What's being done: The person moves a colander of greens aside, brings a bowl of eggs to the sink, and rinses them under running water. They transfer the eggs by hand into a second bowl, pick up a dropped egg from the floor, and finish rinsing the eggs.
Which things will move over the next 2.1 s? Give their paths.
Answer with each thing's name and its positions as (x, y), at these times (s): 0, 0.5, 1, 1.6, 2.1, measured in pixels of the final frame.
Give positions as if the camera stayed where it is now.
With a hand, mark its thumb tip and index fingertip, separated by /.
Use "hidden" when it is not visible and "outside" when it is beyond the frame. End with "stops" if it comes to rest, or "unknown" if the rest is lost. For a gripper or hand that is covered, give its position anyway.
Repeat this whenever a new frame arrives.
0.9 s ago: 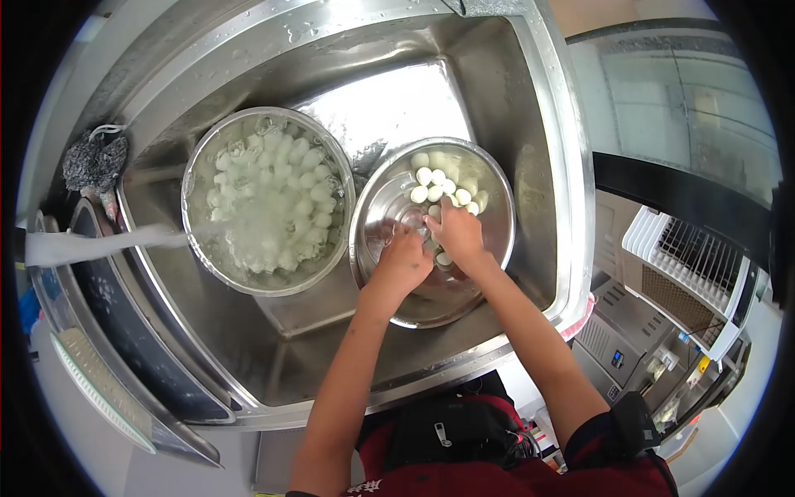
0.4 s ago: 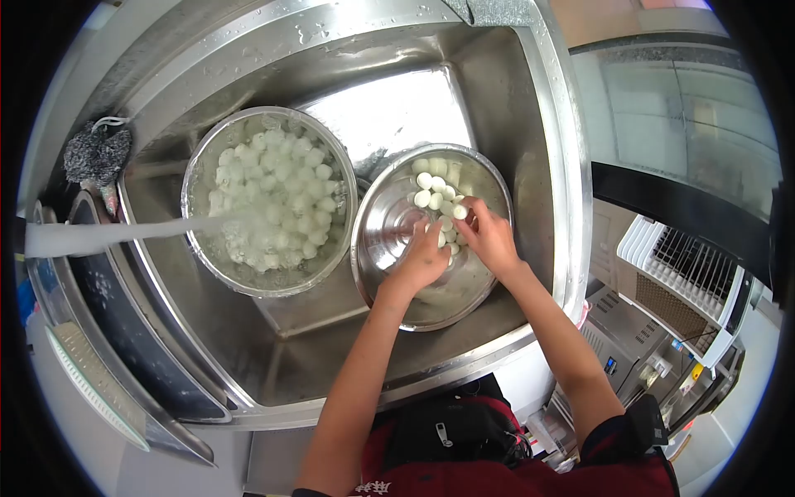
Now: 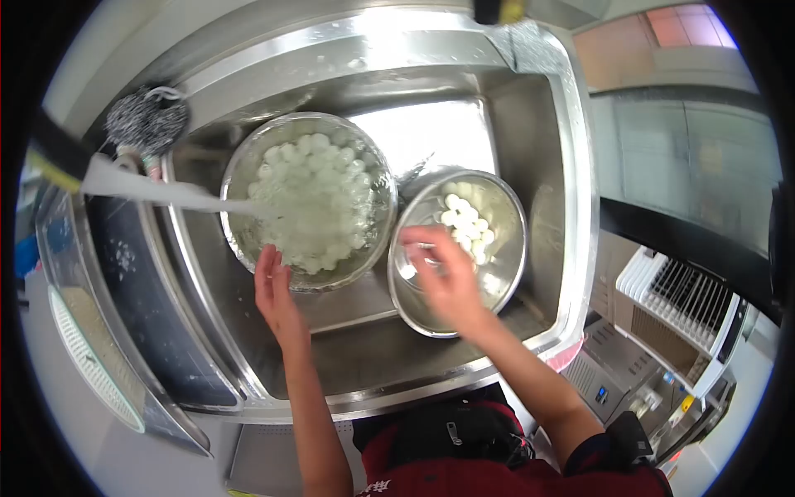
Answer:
handful of small white eggs: hidden (321, 247) (288, 246) (441, 264) (441, 264)
left hand: (281, 266)/(275, 248) (270, 230)/(283, 217) (261, 233)/(277, 221) (385, 265)/(420, 251) (267, 223)/(269, 217)
right hand: (414, 249)/(411, 230) (319, 187)/(331, 185) (311, 206)/(300, 204) (504, 258)/(479, 245) (313, 202)/(335, 178)

